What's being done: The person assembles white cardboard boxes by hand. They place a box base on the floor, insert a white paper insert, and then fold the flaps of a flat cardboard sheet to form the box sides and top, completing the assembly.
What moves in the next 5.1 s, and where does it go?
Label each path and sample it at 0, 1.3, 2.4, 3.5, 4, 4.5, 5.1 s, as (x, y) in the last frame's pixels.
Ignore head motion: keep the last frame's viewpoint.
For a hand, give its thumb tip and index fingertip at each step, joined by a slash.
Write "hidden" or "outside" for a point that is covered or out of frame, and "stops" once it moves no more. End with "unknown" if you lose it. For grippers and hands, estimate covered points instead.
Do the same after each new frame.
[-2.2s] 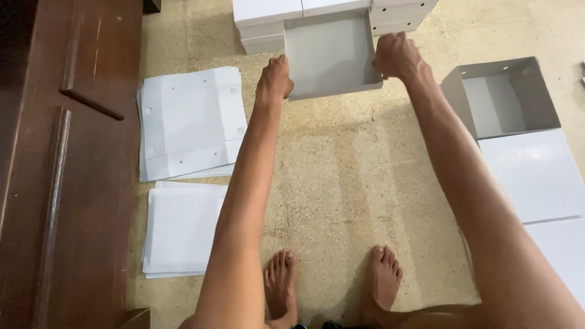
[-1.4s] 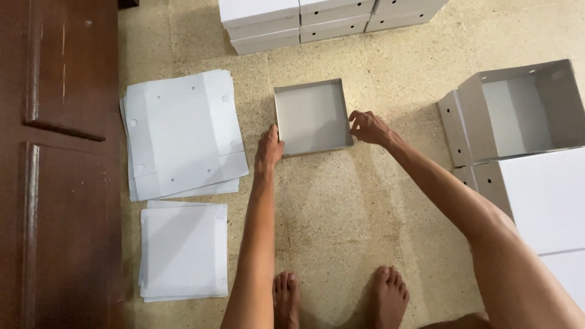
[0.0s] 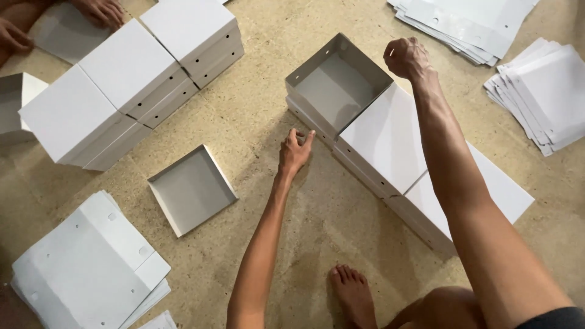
white box base with holes: (338, 89) (280, 80) (234, 258) (265, 278) stops
left hand: (313, 133)/(304, 139) (247, 113)/(244, 119) (195, 302)/(195, 293) (195, 294)/(194, 288) (175, 246)/(160, 240) (190, 230)/(173, 221) (179, 239)/(169, 230)
right hand: (392, 52)/(388, 59) (335, 63)/(343, 72) (276, 252)/(278, 250) (271, 234)/(282, 236) (242, 198)/(241, 189) (228, 202)/(225, 184) (231, 196)/(229, 185)

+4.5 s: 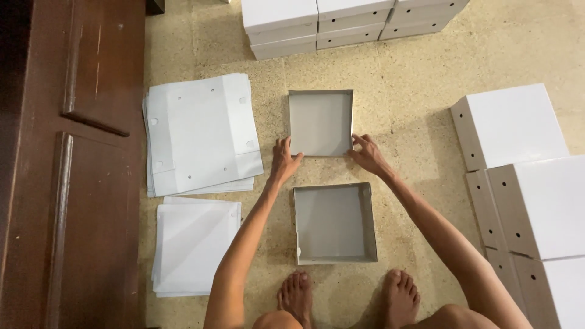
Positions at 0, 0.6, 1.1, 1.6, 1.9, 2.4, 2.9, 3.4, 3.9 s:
white cardboard box lid: (321, 123) (320, 130) (332, 134) (341, 201) (342, 214) (342, 221) (339, 223) (338, 214) (339, 216)
left hand: (302, 154)/(290, 138) (289, 155)/(282, 142) (291, 157)/(286, 145) (291, 202)/(290, 191) (300, 220)/(293, 207) (304, 228)/(298, 217) (302, 230)/(295, 220) (299, 218)/(292, 212) (300, 220)/(294, 214)
right hand: (346, 153)/(350, 136) (352, 150)/(353, 139) (371, 142)/(374, 131) (389, 192)/(381, 175) (386, 210)/(384, 191) (380, 220)/(382, 204) (374, 223)/(379, 206) (371, 211)/(376, 199) (375, 214)/(380, 202)

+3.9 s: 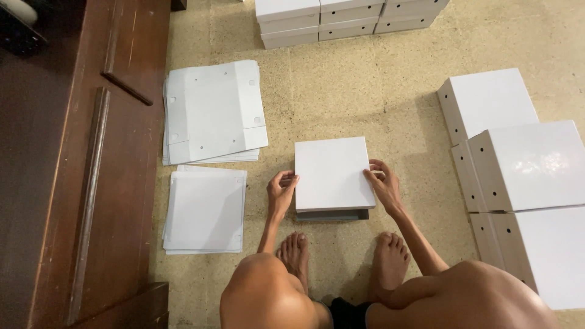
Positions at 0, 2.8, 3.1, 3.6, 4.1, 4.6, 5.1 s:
white cardboard box lid: (334, 174) (332, 190) (332, 190) (332, 189) (332, 186) (334, 184) (335, 180)
left hand: (299, 175)/(293, 173) (310, 220)/(297, 216) (304, 221)/(298, 218) (305, 222)/(293, 216) (306, 220)/(288, 210) (295, 184)/(285, 174) (317, 187)/(299, 162)
right hand: (364, 170)/(369, 163) (369, 213)/(375, 204) (369, 215)/(375, 207) (367, 216)/(373, 209) (367, 210)/(375, 205) (373, 179)/(380, 171) (347, 186)/(376, 165)

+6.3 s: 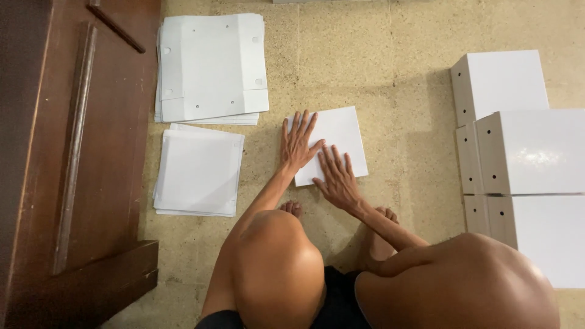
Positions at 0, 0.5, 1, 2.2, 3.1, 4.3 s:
white cardboard box lid: (327, 146) (327, 151) (330, 160) (332, 166) (338, 148) (433, 69)
left hand: (325, 142)/(317, 115) (316, 141)/(293, 131) (310, 154)/(296, 145) (304, 156)/(297, 153) (299, 147)/(293, 147) (397, 65)/(374, 72)
right hand: (311, 178)/(318, 152) (346, 162)/(361, 136) (359, 152)/(375, 130) (362, 164)/(365, 156) (376, 156)/(378, 146) (476, 76)/(465, 80)

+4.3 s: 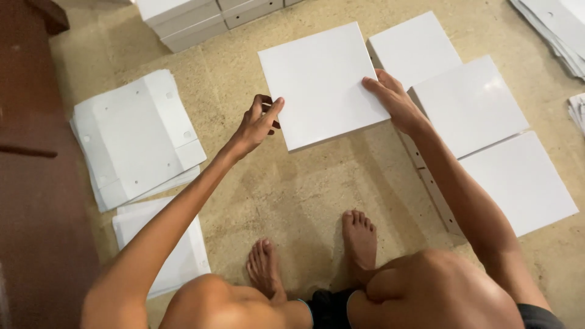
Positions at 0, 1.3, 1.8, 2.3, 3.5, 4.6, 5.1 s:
white cardboard box lid: (323, 86) (439, 10) (437, 25) (438, 25) (434, 30) (413, 42) (413, 42)
white box base with holes: hidden (395, 39) (395, 51) (397, 52) (391, 56) (384, 63) (384, 63)
left hand: (284, 98)/(274, 105) (419, 27)/(385, 32) (418, 46)/(374, 48) (422, 53)/(376, 50) (440, 60)/(397, 68) (239, 141)/(232, 133) (191, 194)/(186, 191)
right hand: (361, 82)/(359, 83) (475, 5)/(474, 12) (464, 18)/(459, 28) (465, 22)/(463, 37) (458, 43)/(464, 60) (400, 30)/(396, 22) (303, 63)/(300, 51)

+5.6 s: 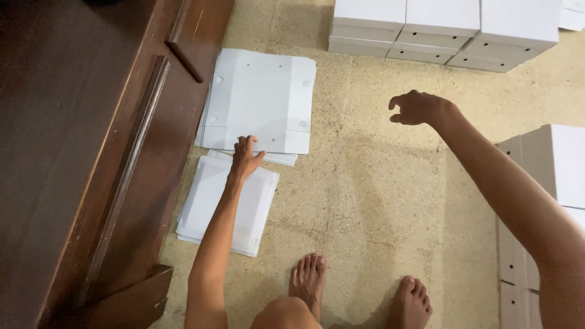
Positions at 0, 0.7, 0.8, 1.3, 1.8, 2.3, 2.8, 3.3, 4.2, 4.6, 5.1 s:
left hand: (264, 155)/(256, 144) (231, 143)/(216, 137) (228, 140)/(210, 135) (220, 132)/(203, 131) (220, 133)/(205, 130) (214, 133)/(205, 133) (214, 135)/(209, 136) (226, 135)/(212, 135) (239, 127)/(236, 135) (239, 130)/(227, 132) (246, 138)/(226, 148)
right hand: (393, 119)/(392, 111) (327, 137)/(332, 131) (317, 137)/(322, 130) (296, 141)/(310, 131) (297, 136)/(311, 128) (300, 133)/(311, 124) (306, 132)/(318, 123) (296, 130)/(305, 123) (310, 127)/(311, 123) stops

